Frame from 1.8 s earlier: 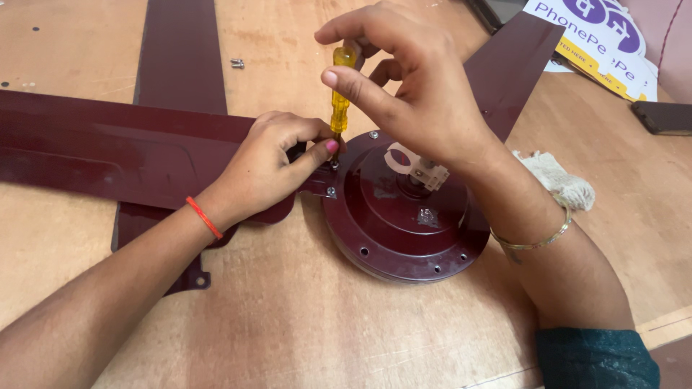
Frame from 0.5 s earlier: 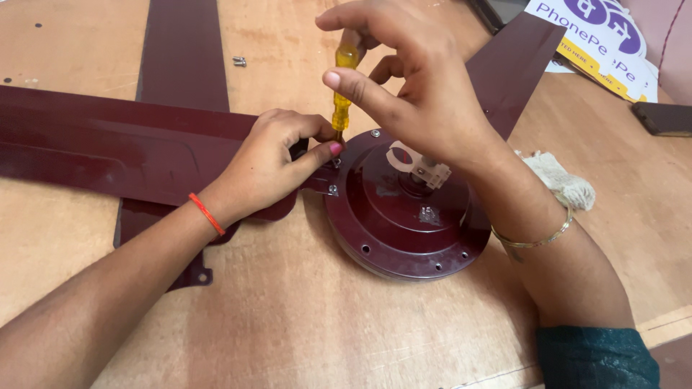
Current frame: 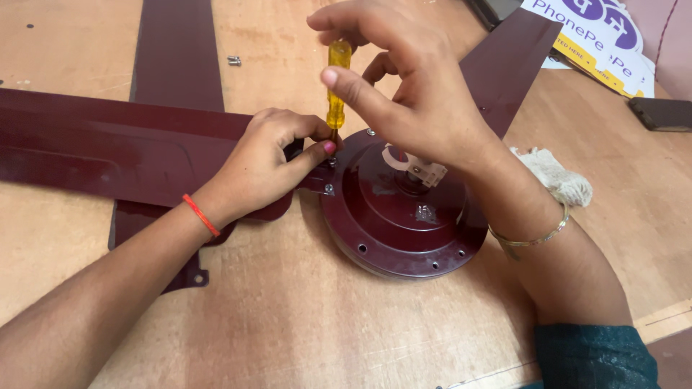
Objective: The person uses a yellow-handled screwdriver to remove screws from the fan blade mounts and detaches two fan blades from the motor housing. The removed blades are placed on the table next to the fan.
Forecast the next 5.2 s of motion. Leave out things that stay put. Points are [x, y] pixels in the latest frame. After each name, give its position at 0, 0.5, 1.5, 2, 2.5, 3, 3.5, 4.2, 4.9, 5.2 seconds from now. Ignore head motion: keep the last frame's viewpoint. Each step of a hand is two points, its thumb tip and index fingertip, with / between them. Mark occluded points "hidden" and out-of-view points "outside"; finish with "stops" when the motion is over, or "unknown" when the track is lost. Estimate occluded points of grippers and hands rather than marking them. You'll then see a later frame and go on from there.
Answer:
right hand: [330, 70]/[326, 29] [349, 67]/[320, 28] [328, 83]/[313, 36] [319, 90]/[310, 25] [341, 82]/[317, 37] [347, 81]/[313, 38] [343, 78]/[318, 38] [322, 94]/[312, 41] [330, 85]/[321, 31] [330, 82]/[324, 34]

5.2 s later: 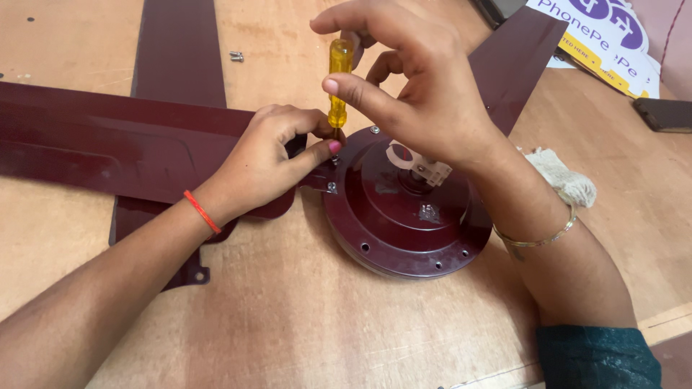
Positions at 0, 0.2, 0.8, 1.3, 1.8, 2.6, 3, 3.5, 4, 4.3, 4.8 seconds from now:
right hand: [332, 80]/[326, 31] [340, 74]/[322, 28] [332, 78]/[324, 25] [358, 76]/[316, 32] [329, 86]/[314, 25] [337, 75]/[312, 32] [328, 83]/[327, 17] [338, 78]/[310, 34] [330, 76]/[314, 20] [350, 75]/[316, 35] [337, 73]/[321, 34]

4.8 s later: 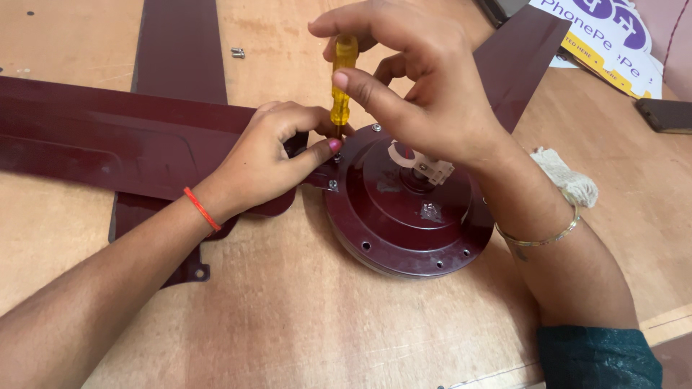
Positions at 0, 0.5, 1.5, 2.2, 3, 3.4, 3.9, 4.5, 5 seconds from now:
yellow-handled screwdriver: [342, 94] [341, 96] [336, 96] [343, 98] [351, 72] [348, 75] [345, 69] [339, 121] [335, 120]
small silver screw: [337, 157] [338, 156] [333, 152] [333, 156] hidden hidden hidden [238, 58] [238, 58]
left hand: [335, 145]/[337, 139] [338, 147]/[336, 140] [335, 138]/[335, 134] [327, 150]/[337, 116] [229, 78]/[250, 70] [225, 68]/[248, 62] [285, 65]/[300, 47] [325, 130]/[350, 128] [328, 131]/[351, 131]
right hand: [340, 71]/[324, 32] [334, 74]/[318, 26] [352, 75]/[318, 38] [342, 75]/[313, 41] [350, 56]/outside [344, 61]/[314, 39] [331, 56]/[331, 2] [326, 101]/[312, 52] [323, 103]/[297, 43]

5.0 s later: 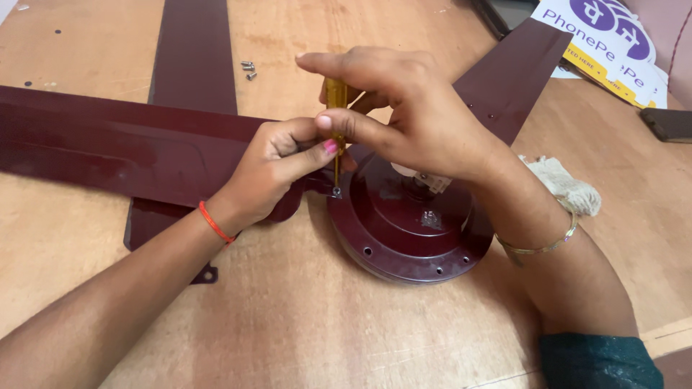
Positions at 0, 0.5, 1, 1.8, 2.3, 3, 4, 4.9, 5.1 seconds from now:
left hand: [331, 143]/[352, 142] [332, 145]/[356, 146] [345, 158]/[341, 146] [333, 145]/[352, 139] [338, 149]/[351, 133] [328, 140]/[351, 135] [336, 144]/[344, 138] [330, 137]/[350, 133] [334, 138]/[348, 133]
right hand: [326, 117]/[301, 63] [339, 123]/[309, 77] [332, 124]/[307, 69] [345, 103]/[319, 69] [343, 105]/[317, 75] [349, 101]/[316, 58] [336, 110]/[315, 77] [337, 107]/[315, 75] [340, 105]/[318, 63]

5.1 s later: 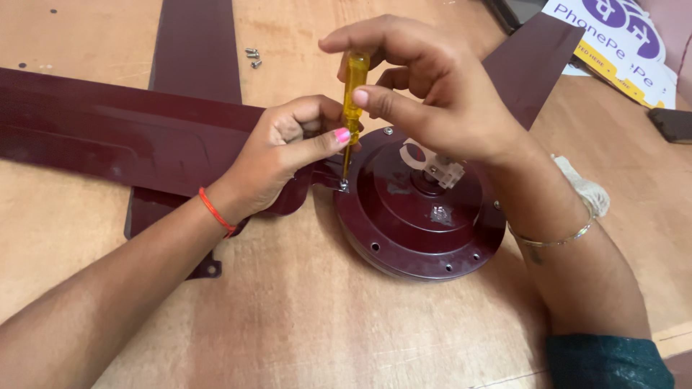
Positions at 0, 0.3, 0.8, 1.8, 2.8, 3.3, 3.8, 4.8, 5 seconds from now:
right hand: [354, 96]/[332, 51] [366, 98]/[335, 53] [367, 94]/[337, 46] [354, 98]/[332, 29] [353, 96]/[329, 27] [345, 98]/[329, 33] [346, 102]/[335, 40] [357, 99]/[337, 50] [360, 99]/[332, 51]

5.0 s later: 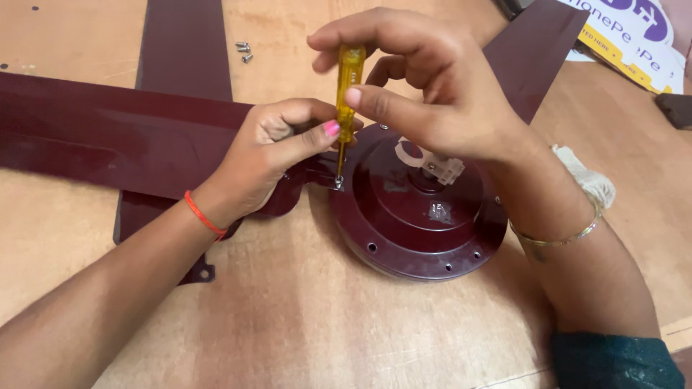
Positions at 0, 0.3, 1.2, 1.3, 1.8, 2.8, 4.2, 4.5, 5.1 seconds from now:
yellow-handled screwdriver: [346, 110] [347, 107] [347, 106] [346, 106] [347, 107] [345, 107] [359, 98] [357, 91] [365, 83]
left hand: [331, 125]/[352, 126] [331, 124]/[352, 125] [337, 135]/[344, 127] [331, 129]/[349, 123] [339, 134]/[346, 122] [330, 132]/[345, 131] [339, 191]/[357, 159] [340, 157]/[351, 125] [249, 50]/[255, 48]
right hand: [353, 93]/[322, 42] [344, 93]/[325, 39] [347, 84]/[325, 29] [352, 79]/[325, 37] [347, 88]/[326, 35] [352, 84]/[328, 34] [355, 64]/[344, 39] [364, 52]/[355, 32] [368, 53]/[343, 7]

